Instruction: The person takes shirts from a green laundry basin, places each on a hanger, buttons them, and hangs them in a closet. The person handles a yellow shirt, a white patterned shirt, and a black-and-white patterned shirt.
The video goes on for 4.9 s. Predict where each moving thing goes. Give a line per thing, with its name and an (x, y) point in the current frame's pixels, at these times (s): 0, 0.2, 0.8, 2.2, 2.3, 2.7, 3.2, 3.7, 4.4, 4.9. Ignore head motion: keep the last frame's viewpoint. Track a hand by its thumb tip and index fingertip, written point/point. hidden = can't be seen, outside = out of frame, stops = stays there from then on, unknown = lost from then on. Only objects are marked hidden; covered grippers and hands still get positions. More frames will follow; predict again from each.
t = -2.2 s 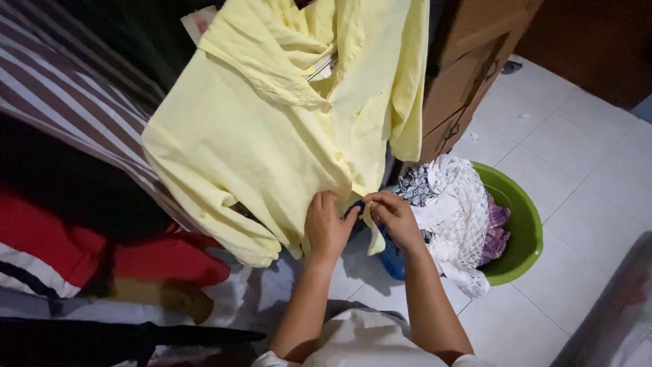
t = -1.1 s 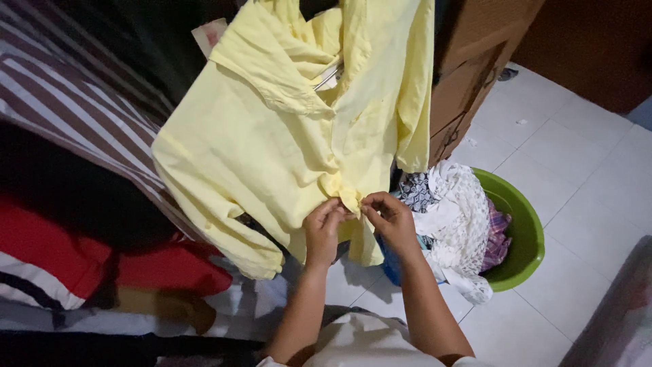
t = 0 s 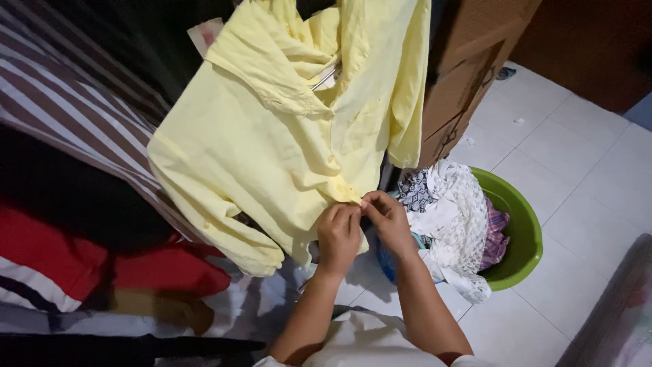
yellow button-up shirt: (304, 138) (305, 139) (308, 133) (300, 135) (298, 134) (297, 136) (304, 137) (311, 138) (317, 141) (312, 138)
left hand: (357, 210)/(357, 208) (356, 208)/(354, 206) (348, 194)/(343, 191) (356, 205)/(353, 190) (368, 212)/(356, 188) (359, 210)/(360, 197) (366, 212)/(367, 208) (365, 214)/(362, 209) (360, 213)/(358, 210) (339, 204)/(340, 191)
right hand: (363, 204)/(362, 204) (364, 203)/(363, 202) (359, 215)/(358, 210) (367, 215)/(365, 209) (369, 214)/(369, 208) (374, 213)/(376, 204) (374, 211)/(374, 208) (372, 213)/(367, 209) (368, 210)/(367, 209) (356, 200)/(359, 184)

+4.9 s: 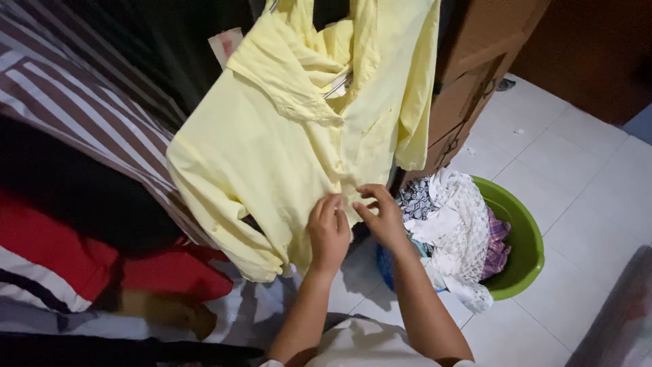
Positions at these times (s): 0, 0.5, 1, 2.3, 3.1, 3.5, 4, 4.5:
yellow button-up shirt: (314, 141) (313, 144) (318, 148) (307, 155) (302, 153) (303, 147) (245, 188) (27, 156)
wire hanger: (336, 84) (336, 84) (336, 84) outside outside outside outside hidden
left hand: (338, 207)/(339, 195) (322, 190)/(317, 170) (281, 109)/(274, 75) (208, 74)/(196, 60) outside outside outside outside
right hand: (355, 204)/(358, 189) (332, 175)/(335, 172) (347, 78)/(362, 92) outside outside (427, 60)/(414, 4) (243, 73)/(217, 58) outside

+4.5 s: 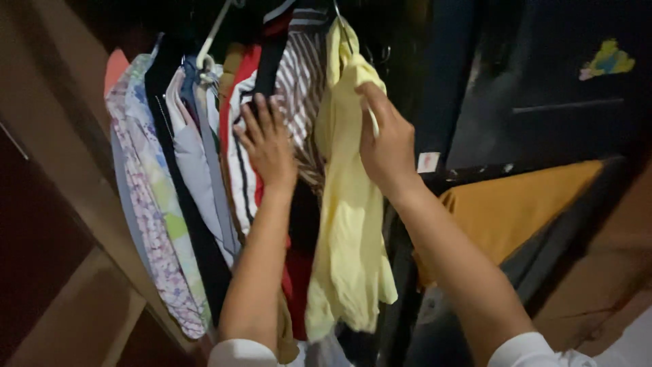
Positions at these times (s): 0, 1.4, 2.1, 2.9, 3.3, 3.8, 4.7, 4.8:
yellow button-up shirt: (349, 194) (344, 189) (349, 175) stops
left hand: (284, 129)/(271, 99) (286, 202)/(275, 164) (352, 228)/(330, 196) (533, 304)/(539, 279) outside/(569, 354) outside outside outside
right hand: (365, 106)/(362, 86) (321, 152)/(322, 109) (356, 232)/(365, 198) (529, 305)/(544, 282) outside outside outside outside

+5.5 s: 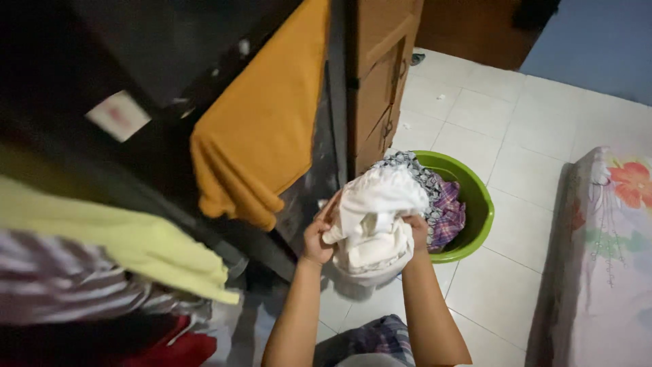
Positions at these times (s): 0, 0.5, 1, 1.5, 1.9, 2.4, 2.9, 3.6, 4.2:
white houndstooth shirt: (372, 224) (308, 285) (307, 274) (343, 246) (304, 288) (283, 318) (175, 302) (55, 303) (30, 307)
left hand: (324, 224)/(343, 190) (303, 220)/(298, 218) (305, 222)/(297, 215) (271, 209)/(267, 199) (270, 195)/(264, 169) (242, 240)/(251, 216) outside outside outside
right hand: (399, 213)/(393, 198) (341, 223)/(350, 187) (354, 182)/(346, 177) (405, 140)/(401, 136) (299, 209)/(295, 179) (261, 204)/(248, 201) (107, 178)/(93, 154) outside outside

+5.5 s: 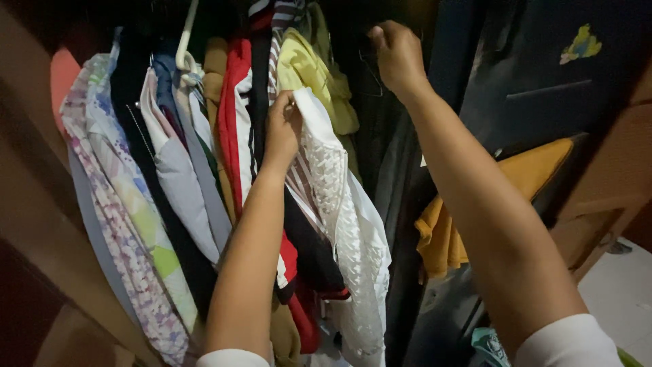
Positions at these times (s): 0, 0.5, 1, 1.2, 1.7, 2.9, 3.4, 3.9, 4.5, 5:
white houndstooth shirt: (346, 224) (348, 225) (353, 219) (353, 223) (348, 227) (425, 263) (467, 297) (436, 282) (427, 294) (435, 310)
wire hanger: (375, 61) (383, 47) (391, 41) (385, 24) (367, 24) (509, 187) (501, 211) (514, 230) (495, 258) (483, 255)
left hand: (304, 103)/(306, 96) (307, 100)/(310, 95) (319, 105)/(321, 98) (320, 111)/(321, 101) (314, 112)/(314, 100) (426, 162)/(429, 150) (443, 200)/(448, 197) (414, 205)/(418, 200) (485, 259)/(499, 235) (468, 247)/(483, 242)
right hand: (373, 31)/(374, 33) (367, 46)/(376, 32) (394, 47)/(385, 39) (393, 18)/(383, 9) (358, 8)/outside (517, 281)/(520, 254) (541, 232)/(536, 221) (571, 226)/(557, 235) (495, 254)/(484, 250) (463, 284)/(458, 284)

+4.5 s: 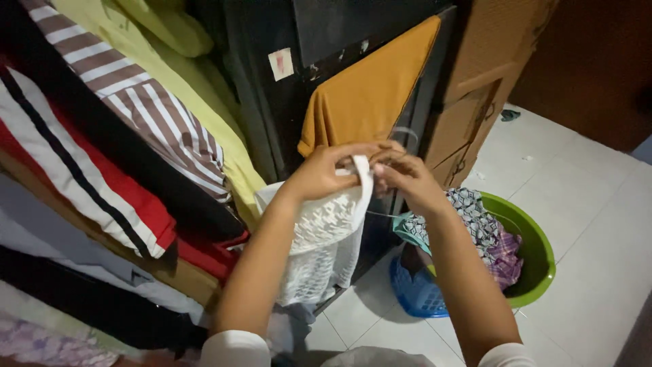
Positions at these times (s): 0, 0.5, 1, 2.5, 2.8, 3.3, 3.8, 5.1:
white houndstooth shirt: (321, 229) (336, 238) (348, 219) (357, 179) (348, 148) (322, 145) (326, 141) (313, 139)
wire hanger: (375, 175) (368, 173) (336, 150) (360, 66) (343, 9) (317, 8) stops
left hand: (366, 179)/(376, 150) (350, 171)/(363, 161) (306, 150)/(315, 137) (305, 120)/(307, 110) (308, 86)/(287, 74) (271, 102)/(255, 84) (315, 116)/(301, 93) (341, 194)/(337, 188)
right hand: (378, 169)/(370, 167) (361, 203)/(359, 203) (409, 183)/(413, 180) (412, 102)/(403, 81) (397, 25)/(395, 14) (361, 55)/(371, 49) (347, 122)/(353, 110) (346, 233)/(351, 208)

